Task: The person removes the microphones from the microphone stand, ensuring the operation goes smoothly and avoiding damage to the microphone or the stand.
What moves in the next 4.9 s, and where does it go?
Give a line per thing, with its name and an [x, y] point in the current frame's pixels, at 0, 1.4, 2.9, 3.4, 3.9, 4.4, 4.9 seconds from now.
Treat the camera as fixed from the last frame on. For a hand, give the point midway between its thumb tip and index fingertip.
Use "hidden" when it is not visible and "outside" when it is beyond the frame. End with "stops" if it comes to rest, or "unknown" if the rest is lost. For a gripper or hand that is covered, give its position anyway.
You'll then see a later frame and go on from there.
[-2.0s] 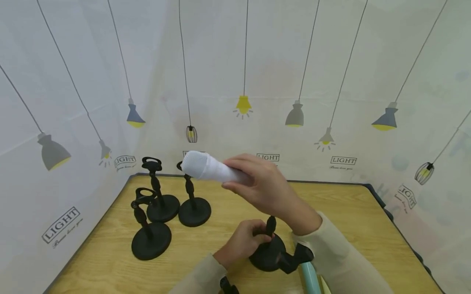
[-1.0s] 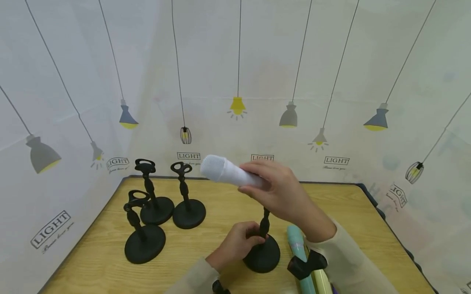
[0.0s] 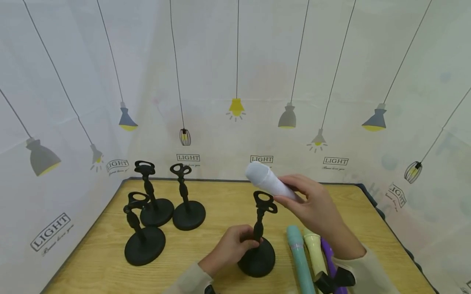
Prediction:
white microphone: [279, 189] [337, 239] hidden hidden [348, 264] stops
right hand: [274, 188] [326, 219] unknown

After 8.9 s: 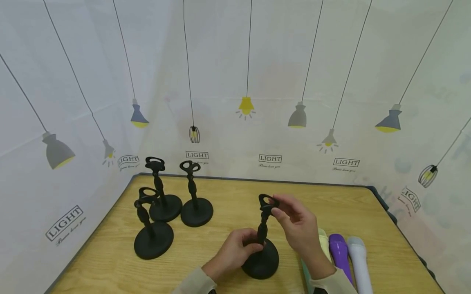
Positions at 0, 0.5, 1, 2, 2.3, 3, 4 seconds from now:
black microphone stand: [262, 234] [262, 235] [259, 235] [228, 229] [217, 226] [196, 224] [186, 223]
left hand: [263, 237] [263, 237] [260, 237] [232, 229] [222, 226] [202, 224] [193, 225]
right hand: [272, 200] [272, 205] [268, 205] [244, 217] [238, 219] [229, 222] [234, 225]

